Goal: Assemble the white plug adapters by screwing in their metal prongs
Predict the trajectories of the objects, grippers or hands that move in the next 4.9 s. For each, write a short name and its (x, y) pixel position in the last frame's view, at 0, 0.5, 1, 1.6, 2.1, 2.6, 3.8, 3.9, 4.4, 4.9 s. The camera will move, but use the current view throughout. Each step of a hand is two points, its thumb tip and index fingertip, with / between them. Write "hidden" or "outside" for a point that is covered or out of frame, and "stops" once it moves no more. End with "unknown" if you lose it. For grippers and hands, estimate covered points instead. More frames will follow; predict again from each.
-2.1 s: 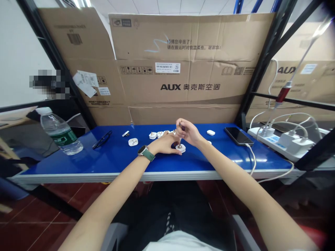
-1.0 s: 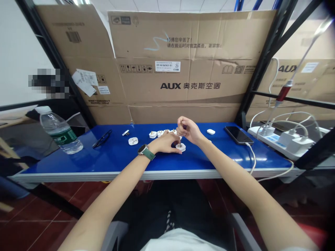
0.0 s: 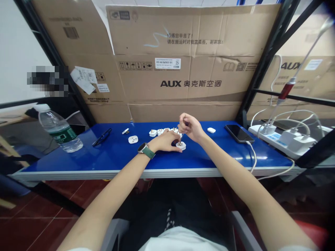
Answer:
white plug adapter: (181, 146) (181, 146) (182, 146) (182, 146) (182, 145) (182, 146) (183, 146) (183, 146) (183, 146) (179, 138)
small screwdriver: (182, 132) (182, 133) (182, 133) (180, 134) (180, 133) (179, 133) (180, 134) (180, 134) (181, 134) (191, 119)
left hand: (183, 152)/(177, 145) (183, 152)/(177, 145) (183, 152)/(177, 145) (183, 151)/(178, 146) (183, 152)/(178, 145) (183, 151)/(177, 145) (183, 149)/(178, 146) (183, 150)/(178, 146) (182, 148)/(178, 145) (176, 139)/(173, 131)
right hand: (184, 120)/(183, 121) (183, 121)/(182, 122) (182, 121)/(182, 123) (179, 120)/(176, 126) (179, 124)/(174, 124) (178, 124)/(172, 123) (175, 127)/(176, 126) (175, 128)/(177, 126) (175, 126)/(178, 125) (189, 114)/(187, 114)

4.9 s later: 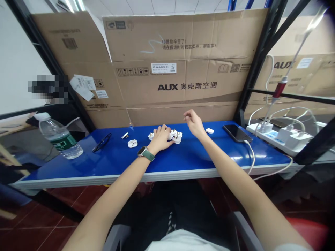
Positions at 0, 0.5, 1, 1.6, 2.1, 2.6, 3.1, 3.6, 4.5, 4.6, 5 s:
small screwdriver: (188, 121) hidden hidden hidden hidden hidden hidden (196, 139) hidden hidden hidden
white adapter faceplate with holes: (132, 144) hidden hidden hidden hidden (165, 131) (168, 135) (169, 135) stops
white adapter shell: (209, 130) hidden hidden hidden (182, 142) (181, 133) (181, 132) (180, 134) (178, 133) (177, 134) (175, 134)
left hand: (175, 141)/(171, 133) (149, 135)/(142, 135) (152, 135)/(148, 134) (147, 139)/(146, 136) (154, 132)/(155, 127) (170, 134)/(169, 127) (171, 136)/(173, 133) (172, 138)/(174, 135) (174, 141)/(174, 125) (173, 138)/(174, 125) (175, 139)/(174, 129)
right hand: (186, 116)/(184, 116) (201, 131)/(204, 129) (201, 136)/(205, 130) (186, 129)/(190, 133) (177, 141)/(182, 143) (178, 125)/(183, 137) (179, 127)/(176, 132) (178, 129)/(177, 135) (175, 130)/(178, 133) (175, 131)/(178, 135) (170, 131)/(175, 135)

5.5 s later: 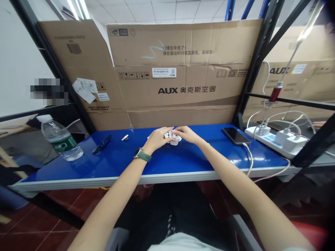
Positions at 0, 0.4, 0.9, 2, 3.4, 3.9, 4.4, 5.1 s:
white adapter faceplate with holes: (169, 135) (170, 135) (171, 135) (170, 134) (164, 130) (174, 142) (174, 148) (176, 151)
white adapter shell: (173, 135) (174, 135) (174, 134) (173, 134) (166, 129) (177, 144) (175, 150) (176, 154)
left hand: (175, 140)/(174, 129) (175, 138)/(175, 126) (175, 139)/(176, 126) (176, 139)/(176, 128) (167, 130)/(164, 127) (178, 148)/(178, 141) (179, 156)/(174, 147) (174, 152)/(179, 149)
right hand: (172, 131)/(174, 137) (173, 130)/(175, 134) (173, 132)/(173, 127) (173, 134)/(174, 128) (171, 147)/(168, 148) (176, 145)/(171, 142) (182, 144)/(180, 145) (180, 134)/(181, 137)

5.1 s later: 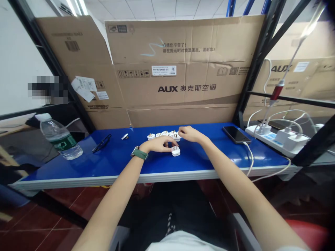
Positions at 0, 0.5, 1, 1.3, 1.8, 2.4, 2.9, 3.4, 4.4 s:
left hand: (174, 151)/(179, 148) (177, 154)/(175, 148) (177, 155)/(174, 148) (177, 153)/(172, 150) (176, 153)/(174, 149) (176, 154)/(175, 149) (176, 153)/(174, 148) (176, 153)/(173, 149) (178, 155)/(176, 148)
right hand: (180, 133)/(181, 136) (176, 139)/(175, 138) (176, 144)/(175, 144) (178, 146)/(175, 146) (178, 148)/(174, 148) (176, 148)/(174, 148) (177, 147)/(175, 147) (177, 147)/(175, 147) (185, 114)/(188, 127)

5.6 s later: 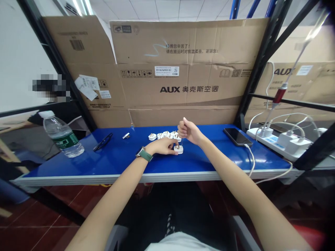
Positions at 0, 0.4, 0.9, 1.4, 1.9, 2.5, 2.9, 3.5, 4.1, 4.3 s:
right hand: (183, 117)/(187, 130) (185, 117)/(187, 129) (183, 118)/(186, 130) (178, 127)/(173, 130) (173, 136)/(172, 133) (176, 128)/(171, 129) (174, 131)/(170, 128) (175, 129)/(170, 130) stops

